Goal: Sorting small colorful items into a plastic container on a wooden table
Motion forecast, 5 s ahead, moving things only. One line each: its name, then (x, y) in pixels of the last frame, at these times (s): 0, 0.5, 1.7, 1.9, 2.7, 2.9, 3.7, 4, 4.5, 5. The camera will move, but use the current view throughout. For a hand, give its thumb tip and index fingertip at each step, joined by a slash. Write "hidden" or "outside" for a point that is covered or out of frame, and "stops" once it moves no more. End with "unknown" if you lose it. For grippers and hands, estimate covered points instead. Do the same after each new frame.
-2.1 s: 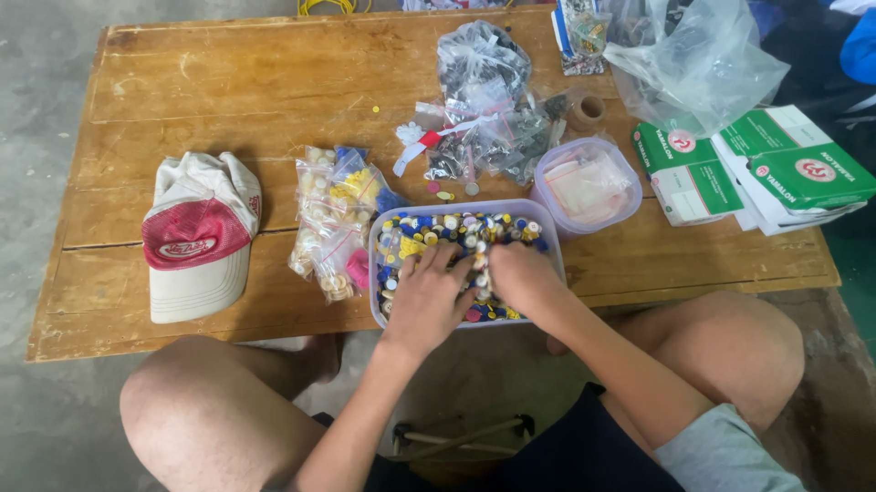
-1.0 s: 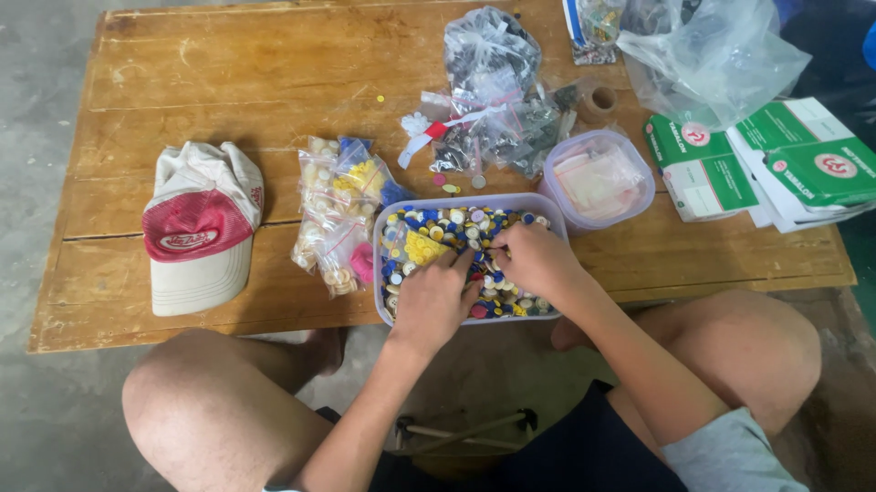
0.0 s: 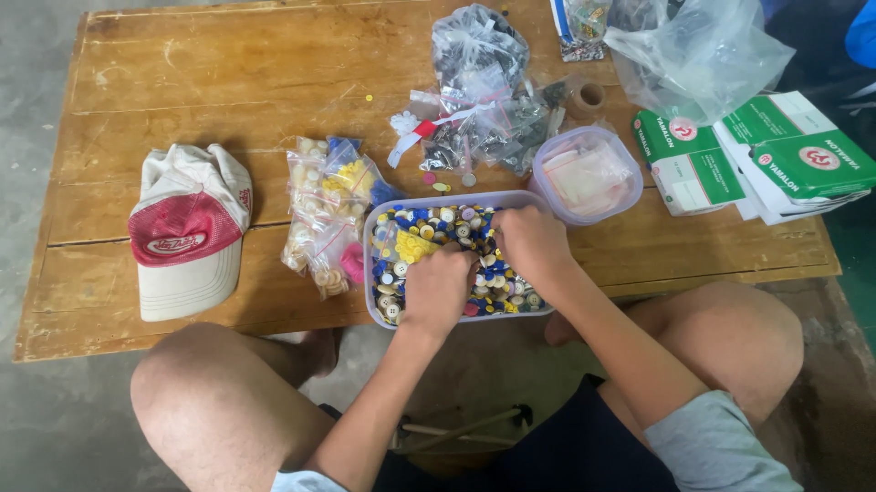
handful of yellow buttons: hidden hidden (502, 232) (505, 229) (497, 224) (500, 230) (509, 252) (526, 238) (554, 214) (538, 227)
left hand: (468, 271)/(472, 268) (463, 253)/(469, 246) (457, 249)/(457, 225) (451, 245)/(453, 223) (450, 231)/(448, 226) (450, 237)/(446, 230) (496, 255)/(507, 242) (480, 229)/(490, 214) (509, 293)/(506, 278) (504, 276)/(505, 274)
right hand: (500, 236)/(495, 233) (482, 239)/(477, 236) (470, 241)/(462, 235) (467, 236)/(456, 229) (490, 233)/(481, 225) (505, 252)/(508, 253) (488, 220)/(491, 224) (516, 191)/(534, 211) (551, 172)/(560, 179) (523, 173)/(537, 210)

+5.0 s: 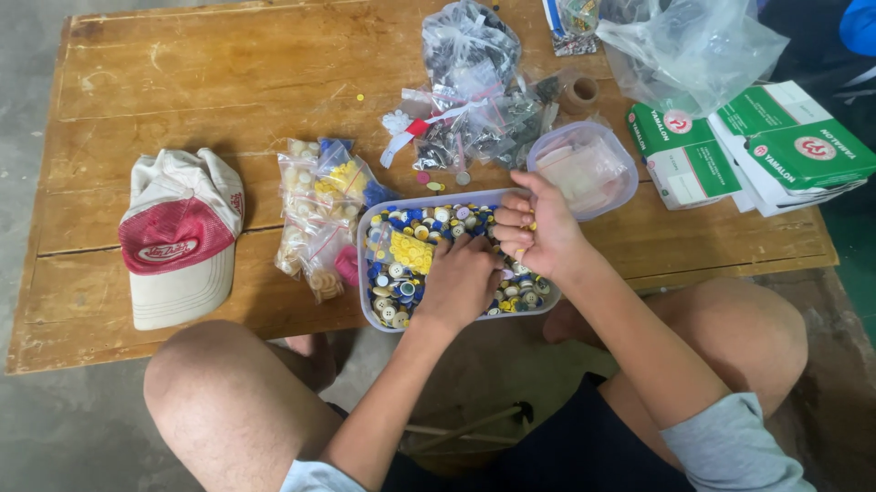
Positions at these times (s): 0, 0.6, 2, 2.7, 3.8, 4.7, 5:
handful of yellow buttons: (531, 225) hidden hidden (511, 233) (487, 250) (524, 236) (525, 226)
left hand: (499, 276)/(500, 274) (456, 263)/(460, 245) (466, 295)/(475, 285) (462, 249)/(468, 236) (446, 246)/(448, 221) (400, 270)/(383, 234) (407, 253)/(398, 214)
right hand: (515, 172)/(530, 208) (485, 254)/(489, 272) (487, 303)/(485, 302) (467, 244)/(466, 238) (467, 246)/(449, 229) (516, 194)/(509, 215) (513, 199)/(507, 195)

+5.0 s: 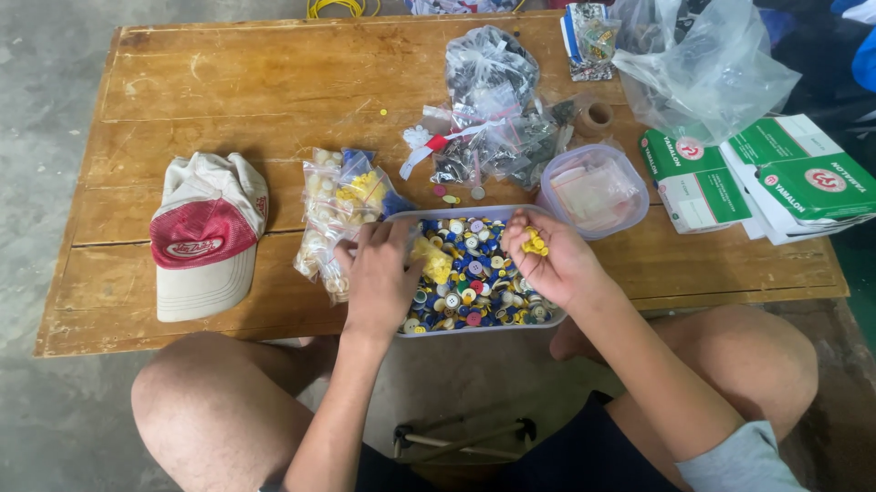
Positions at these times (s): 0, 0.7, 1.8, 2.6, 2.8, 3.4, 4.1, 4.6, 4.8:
small clear bag of yellow buttons: (430, 257) (458, 249) (467, 241) (464, 247) (465, 249) (461, 248) (442, 229) (427, 245) (425, 234)
handful of yellow buttons: (535, 243) hidden (495, 216) (471, 232) (471, 234) hidden hidden hidden hidden
left hand: (420, 263)/(414, 226) (486, 246)/(474, 250) (475, 259)/(456, 235) (471, 259)/(452, 243) (473, 258)/(454, 242) (475, 258)/(452, 243) (456, 231)/(439, 233) (426, 233)/(409, 231) (418, 223)/(408, 220)
right hand: (525, 217)/(519, 213) (498, 237)/(526, 258) (501, 226)/(471, 210) (481, 237)/(457, 226) (480, 237)/(457, 221) (473, 232)/(452, 214) (472, 219)/(471, 206) (467, 270)/(472, 229) (456, 281)/(461, 238)

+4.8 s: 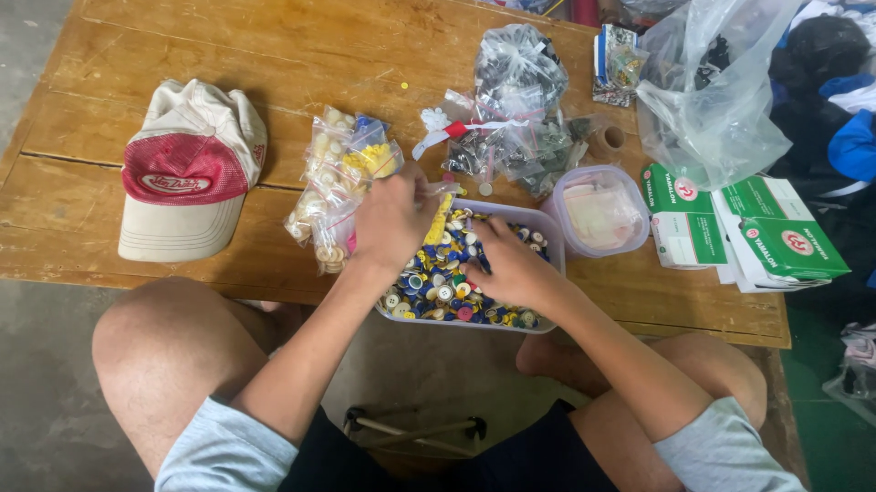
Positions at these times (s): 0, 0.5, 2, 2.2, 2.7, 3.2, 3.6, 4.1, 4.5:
small clear bag of yellow buttons: (439, 216) (445, 196) (473, 213) stops
left hand: (437, 203)/(427, 197) (440, 188)/(432, 180) (448, 259)/(449, 231) (450, 258)/(445, 237) (462, 259)/(448, 246) (485, 231)/(489, 229) stops
right hand: (463, 270)/(473, 228) (468, 258)/(477, 220) (491, 245)/(486, 233) (486, 247)/(486, 239) (497, 242)/(492, 241) (489, 241)/(477, 225) (497, 235)/(484, 219) (498, 229)/(489, 217) (491, 234)/(483, 220)

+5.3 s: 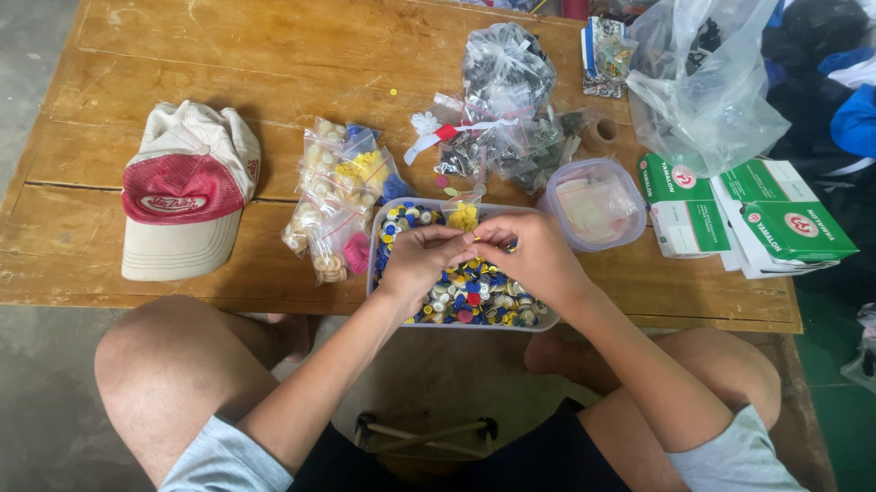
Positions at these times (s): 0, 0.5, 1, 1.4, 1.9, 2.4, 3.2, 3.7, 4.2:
small clear bag of yellow buttons: (463, 215) (463, 215) (463, 215) (463, 215) (467, 224) (484, 218) stops
small yellow button: (475, 238) (479, 232) (476, 232) (486, 191) (463, 204) hidden hidden hidden hidden
left hand: (476, 235)/(475, 231) (467, 222)/(463, 202) (458, 239)/(458, 212) (451, 223)/(443, 197) (453, 218)/(462, 204) (471, 228)/(472, 201) (464, 294)/(445, 265) (446, 269)/(453, 252) (437, 285)/(439, 275)
right hand: (472, 250)/(471, 235) (481, 234)/(477, 229) (478, 235)/(470, 230) (484, 196)/(479, 184) (478, 206)/(471, 203) (499, 204)/(501, 199) (473, 278)/(480, 258) (482, 276)/(471, 261) (463, 271)/(460, 261)

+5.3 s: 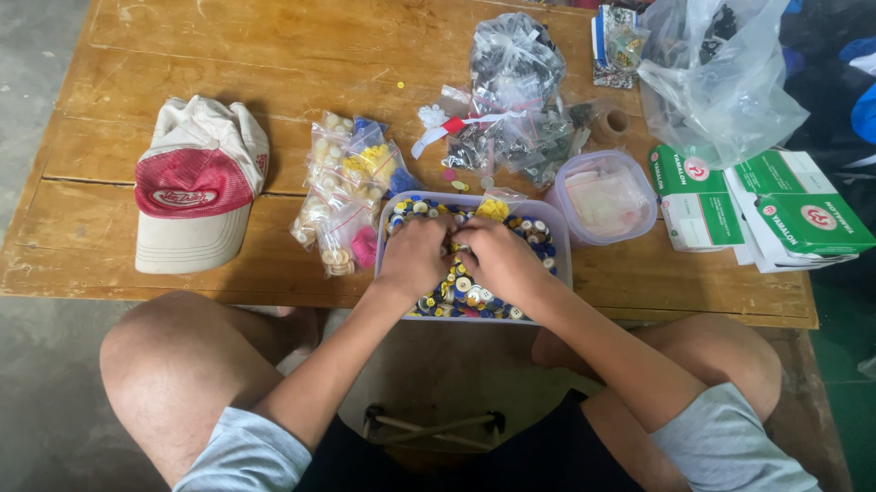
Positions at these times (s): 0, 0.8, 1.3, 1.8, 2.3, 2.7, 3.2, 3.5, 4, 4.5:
small yellow button: hidden hidden hidden (462, 234) (466, 229) (467, 221) (467, 220) (471, 216) (495, 186) (512, 191)
left hand: (450, 259)/(452, 241) (452, 257)/(455, 259) (447, 240)/(453, 244) (452, 235)/(462, 228) (460, 234)/(467, 223) (466, 227)/(469, 214) (463, 219)/(465, 204) (464, 220)/(471, 204) (467, 198)/(457, 171) (496, 237)/(491, 181)
right hand: (459, 254)/(454, 245) (483, 262)/(478, 253) (474, 255)/(472, 255) (470, 239)/(464, 224) (474, 228)/(464, 220) (472, 225)/(467, 216) (474, 229)/(472, 219) (474, 225)/(472, 207) (500, 192)/(492, 178) (518, 198)/(510, 186)

